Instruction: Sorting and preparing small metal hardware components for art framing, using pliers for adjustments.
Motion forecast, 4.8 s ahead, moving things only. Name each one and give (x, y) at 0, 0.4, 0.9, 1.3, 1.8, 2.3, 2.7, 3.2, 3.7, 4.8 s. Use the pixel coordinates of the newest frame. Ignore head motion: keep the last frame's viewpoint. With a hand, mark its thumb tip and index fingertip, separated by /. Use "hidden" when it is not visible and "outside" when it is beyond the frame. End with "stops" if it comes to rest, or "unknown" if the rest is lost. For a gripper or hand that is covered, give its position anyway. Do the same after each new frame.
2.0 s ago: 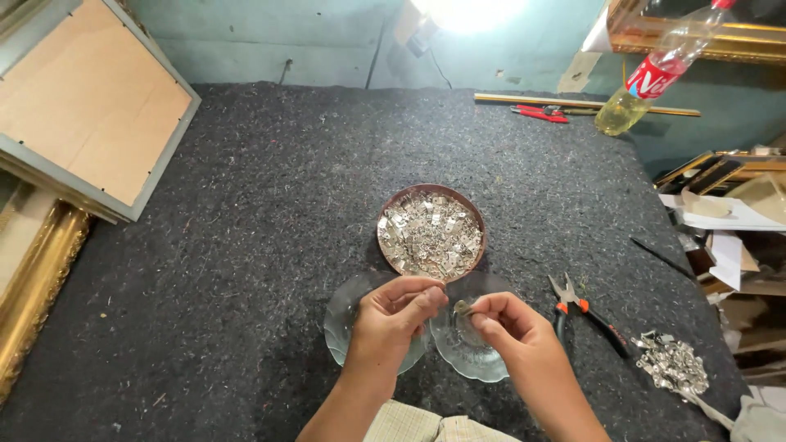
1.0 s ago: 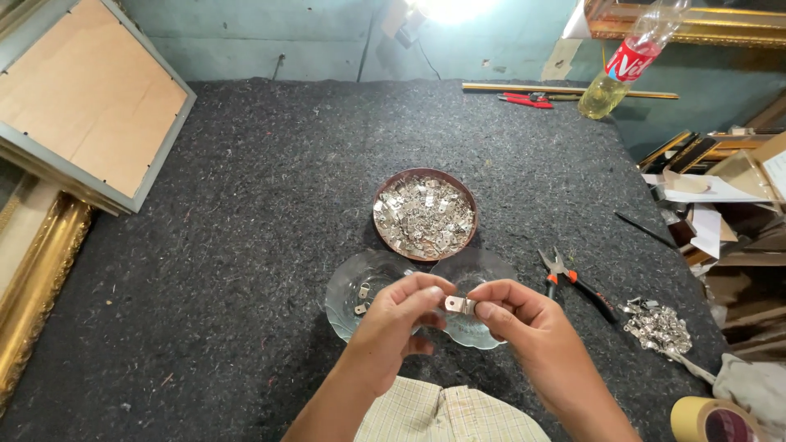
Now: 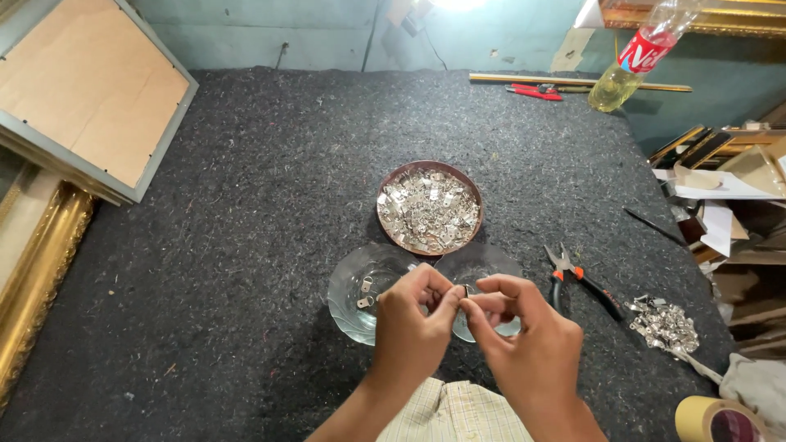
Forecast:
left hand: (459, 289)/(450, 308) (465, 294)/(460, 303) (476, 313)/(463, 291) (470, 304)/(464, 298) (459, 285)/(471, 291) (460, 282)/(455, 302) (455, 292)/(451, 305) (451, 286)/(451, 291) (453, 290)/(452, 299) (460, 290)/(468, 294)
right hand: (466, 307)/(486, 286) (471, 304)/(459, 290) (477, 298)/(485, 296) (480, 299)/(482, 293) (484, 290)/(472, 267) (474, 300)/(470, 289) (461, 304)/(461, 304) (467, 297)/(463, 297) (469, 297)/(471, 297) (473, 290)/(470, 295)

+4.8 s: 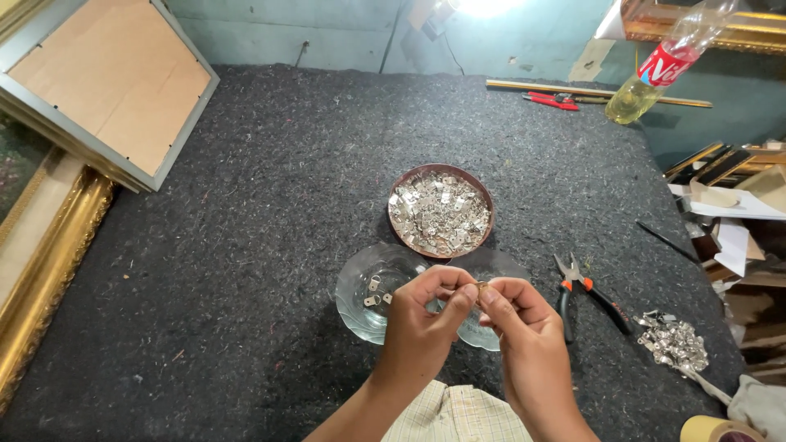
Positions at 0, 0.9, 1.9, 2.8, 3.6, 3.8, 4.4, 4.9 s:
pliers with black and orange handles: (580, 285) (583, 286) (607, 268) (486, 279) (482, 305) stops
small metal D-ring hanger: (479, 286) (455, 278) (458, 266) (428, 253) (431, 259) (434, 260) (438, 255) (428, 260)
left hand: (472, 289)/(480, 294) (449, 282)/(447, 283) (449, 265)/(456, 265) (419, 247)/(422, 262) (428, 251)/(422, 273) (431, 249)/(425, 271) (431, 245)/(425, 262) (420, 249)/(416, 268)
right hand: (485, 291)/(481, 296) (562, 319)/(577, 302) (618, 267)/(607, 304) (490, 310)/(509, 314) (484, 328)/(494, 336) (480, 329)/(502, 341) (484, 324)/(491, 331) (481, 322)/(477, 322)

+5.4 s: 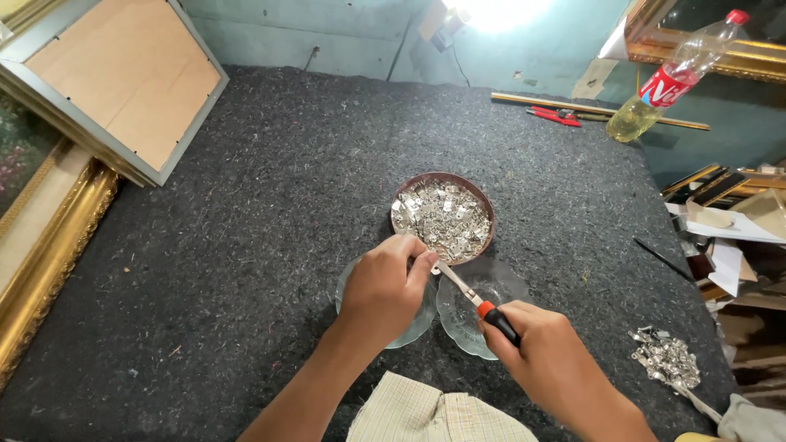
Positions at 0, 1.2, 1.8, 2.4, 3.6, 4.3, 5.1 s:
pliers with black and orange handles: (483, 307) (554, 281) stops
small metal D-ring hanger: (436, 266) (367, 299) hidden hidden hidden hidden hidden
small metal D-ring hanger: hidden hidden hidden hidden (480, 227) (480, 233) (472, 262)
left hand: (430, 255)/(425, 271) (369, 280)/(371, 282) (391, 266)/(395, 266) (419, 229)/(419, 228) (464, 205)/(463, 208) (468, 224)/(462, 223) (461, 265)/(461, 254)
right hand: (484, 328)/(491, 344) (544, 304)/(552, 287) (483, 255)/(485, 246) (457, 209)/(465, 217) (486, 228)/(484, 226) (495, 239)/(491, 240) (486, 271)/(485, 274)

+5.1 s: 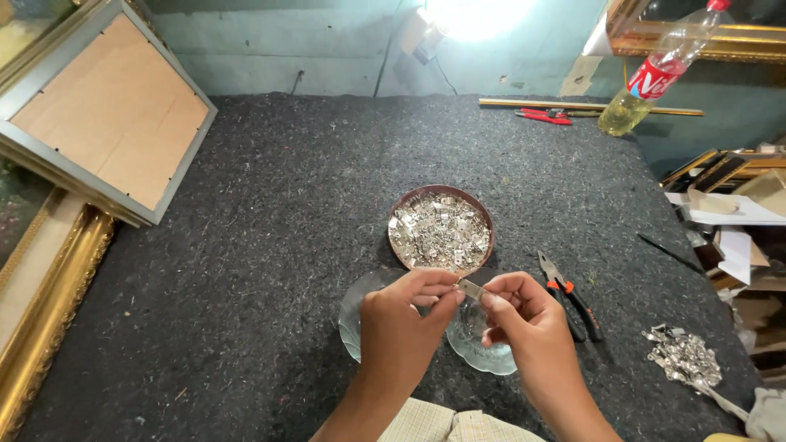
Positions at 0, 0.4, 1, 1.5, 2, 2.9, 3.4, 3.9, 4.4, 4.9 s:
small metal D-ring hanger: (470, 289) (481, 299) (469, 303) (469, 303) (473, 310) (477, 307) (488, 311) (485, 320) (496, 320) (484, 309)
left hand: (459, 295)/(458, 284) (473, 310)/(478, 293) (465, 307)/(461, 314) (463, 313)/(448, 330) (469, 309)/(463, 320) (479, 331)/(468, 303) (476, 312)/(480, 313) (471, 310)/(475, 315) (484, 321)/(487, 326) (465, 319)/(477, 319)
right hand: (486, 296)/(486, 299) (489, 303)/(487, 306) (483, 306)/(476, 304) (478, 314)/(478, 307) (484, 314)/(464, 303) (491, 319)/(491, 284) (497, 323)/(496, 315) (495, 329)/(497, 320) (502, 326)/(508, 336) (496, 316)/(484, 307)

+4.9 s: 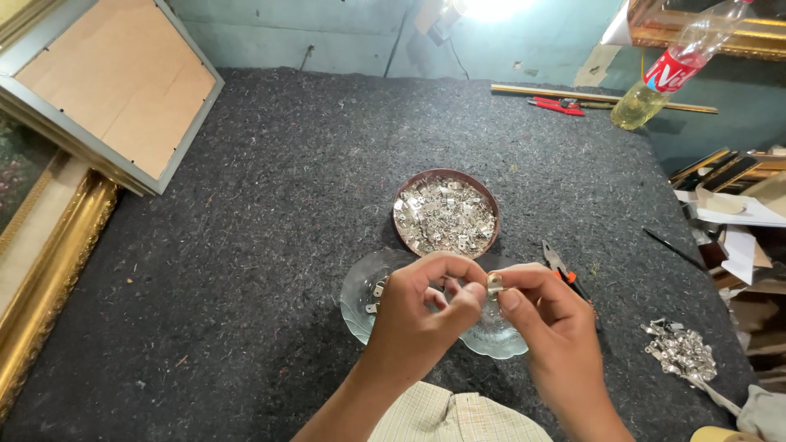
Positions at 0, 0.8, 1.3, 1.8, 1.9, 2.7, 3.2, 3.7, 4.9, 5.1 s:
small metal D-ring hanger: (495, 285) (503, 281) (503, 280) (495, 287) (495, 290) (485, 281) (498, 280) (505, 283) (496, 289) (496, 304)
left hand: (476, 292)/(489, 294) (493, 296)/(492, 305) (495, 298)/(491, 308) (491, 295)/(489, 311) (493, 297)/(488, 313) (485, 285)/(478, 288) (491, 281)/(489, 283) (502, 292)/(498, 290) (488, 287)/(494, 294) (511, 318)/(505, 323)
right hand: (506, 293)/(493, 285) (522, 281)/(506, 277) (518, 280)/(507, 283) (508, 284)/(503, 304) (505, 285)/(504, 307) (549, 274)/(525, 280) (512, 274)/(493, 291) (515, 270)/(519, 312) (500, 279)/(511, 307) (493, 292)/(522, 308)

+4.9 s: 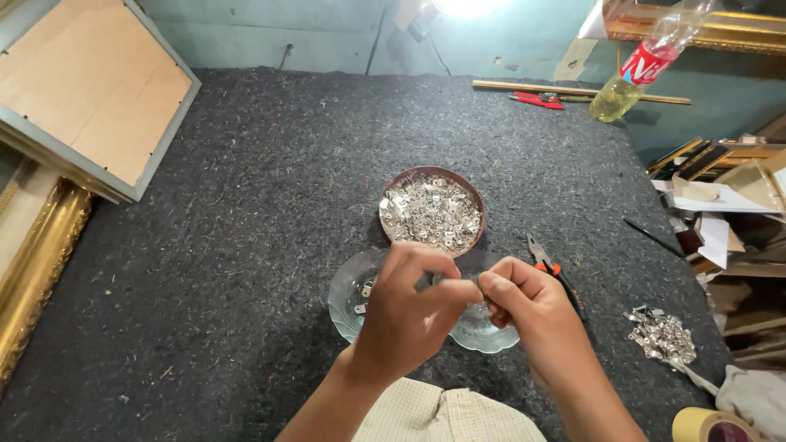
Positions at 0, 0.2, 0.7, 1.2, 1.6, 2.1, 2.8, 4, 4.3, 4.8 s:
small metal D-ring hanger: (480, 287) (481, 302) (472, 300) (467, 276) (467, 276) (466, 285) (471, 284) (474, 281) (477, 277) (454, 271)
left hand: (472, 287)/(478, 293) (495, 316)/(490, 322) (468, 299)/(465, 288) (465, 282)/(461, 289) (457, 281)/(458, 292) (459, 285)/(461, 281) (450, 282)/(471, 284) (468, 286)/(478, 301) (471, 287)/(476, 296) (458, 278)/(444, 287)
right hand: (485, 277)/(496, 305) (479, 290)/(507, 305) (470, 281)/(470, 295) (490, 278)/(467, 278) (478, 290)/(478, 284) (471, 296)/(471, 298) (482, 291)/(482, 257) (487, 285)/(476, 282) (503, 277)/(485, 271) (511, 289)/(508, 275)

